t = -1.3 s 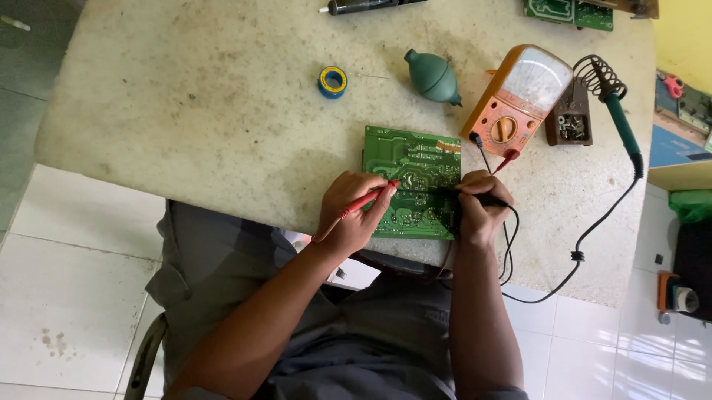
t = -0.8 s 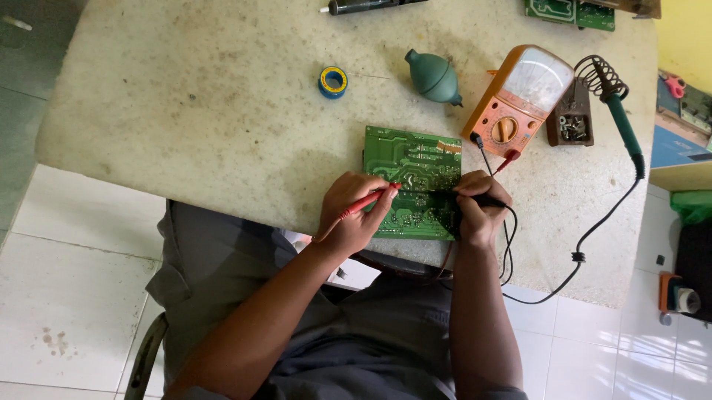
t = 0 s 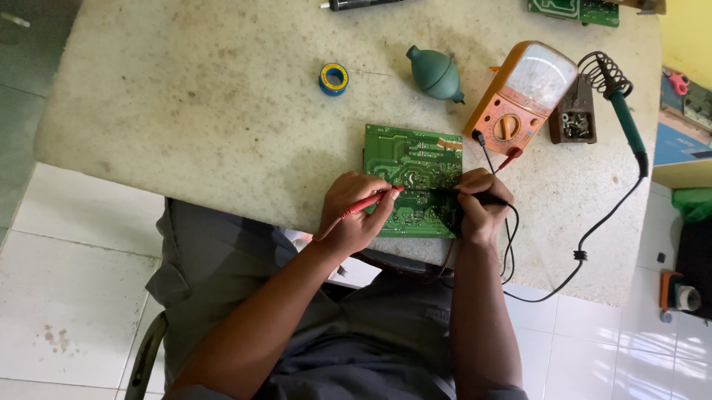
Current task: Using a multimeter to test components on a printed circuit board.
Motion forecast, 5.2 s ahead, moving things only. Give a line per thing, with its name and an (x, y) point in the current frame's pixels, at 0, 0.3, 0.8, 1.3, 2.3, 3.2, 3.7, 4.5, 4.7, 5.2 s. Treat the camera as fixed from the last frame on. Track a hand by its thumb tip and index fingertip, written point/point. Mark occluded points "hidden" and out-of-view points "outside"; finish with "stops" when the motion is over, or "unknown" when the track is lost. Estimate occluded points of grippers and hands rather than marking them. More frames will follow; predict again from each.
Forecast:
black multimeter probe: (472, 196) (472, 195) (472, 195) (471, 195) (476, 191) (464, 183) stops
left hand: (397, 192)/(391, 192) (398, 193)/(393, 193) (397, 193)/(392, 194) (397, 193)/(392, 194) (397, 192)/(392, 193) (397, 192)/(392, 193) (397, 192)/(392, 193) (389, 180)/(386, 179) stops
right hand: (459, 196)/(466, 196) (460, 196)/(465, 196) (459, 196)/(466, 196) (459, 196)/(465, 197) (464, 191)/(470, 191) (456, 178)/(461, 181) stops

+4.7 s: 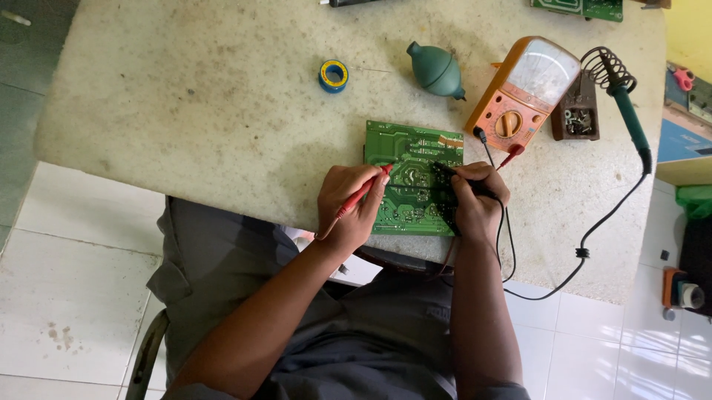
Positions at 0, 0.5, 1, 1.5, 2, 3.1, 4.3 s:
black multimeter probe: (463, 179) (463, 179) (494, 190) (496, 200) stops
left hand: (389, 176)/(386, 176) (388, 175)/(385, 176) (390, 176)/(386, 178) (389, 177)/(386, 177) (389, 177)/(386, 177) (384, 178)/(382, 179) (377, 183)/(370, 189)
right hand: (457, 175)/(461, 177) (458, 175)/(461, 177) (487, 188)/(492, 185) (475, 195)/(496, 204) (475, 194)/(492, 201) stops

